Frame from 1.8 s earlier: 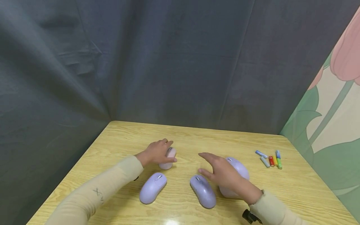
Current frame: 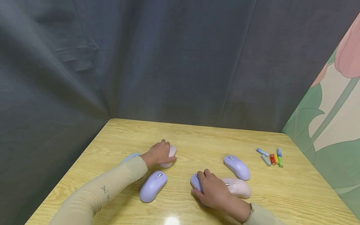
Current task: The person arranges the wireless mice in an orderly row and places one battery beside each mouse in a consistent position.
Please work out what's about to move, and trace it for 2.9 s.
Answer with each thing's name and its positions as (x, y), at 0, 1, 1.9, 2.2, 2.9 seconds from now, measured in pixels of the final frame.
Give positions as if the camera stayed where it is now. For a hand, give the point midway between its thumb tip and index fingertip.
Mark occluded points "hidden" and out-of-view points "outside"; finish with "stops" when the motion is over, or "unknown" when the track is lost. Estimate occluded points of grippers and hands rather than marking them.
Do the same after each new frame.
pale pink wireless mouse: (168, 157) (168, 156) (167, 147) (166, 143) (165, 139)
purple wireless mouse: (202, 190) (202, 189) (202, 168) (201, 157) (196, 143)
left hand: (176, 153) (176, 153) (174, 144) (172, 140) (170, 135)
right hand: (199, 183) (200, 183) (202, 161) (202, 150) (199, 135)

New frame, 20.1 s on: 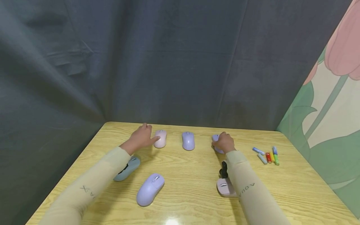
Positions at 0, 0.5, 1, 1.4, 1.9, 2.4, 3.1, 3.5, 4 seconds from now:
light blue wireless mouse: (127, 169) (127, 169) (127, 169) (127, 169) (127, 169) (128, 168) (128, 169) (130, 168) (137, 164)
left hand: (159, 133) (153, 140) (144, 151) (139, 158) (138, 163) (137, 164) (137, 165) (137, 162) (144, 158)

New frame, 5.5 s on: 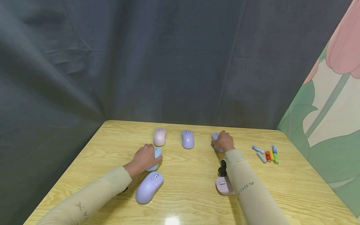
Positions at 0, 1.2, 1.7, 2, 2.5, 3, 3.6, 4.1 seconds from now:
right hand: (222, 140) (222, 139) (222, 139) (222, 140) (222, 139) (222, 138) (223, 135) (211, 142)

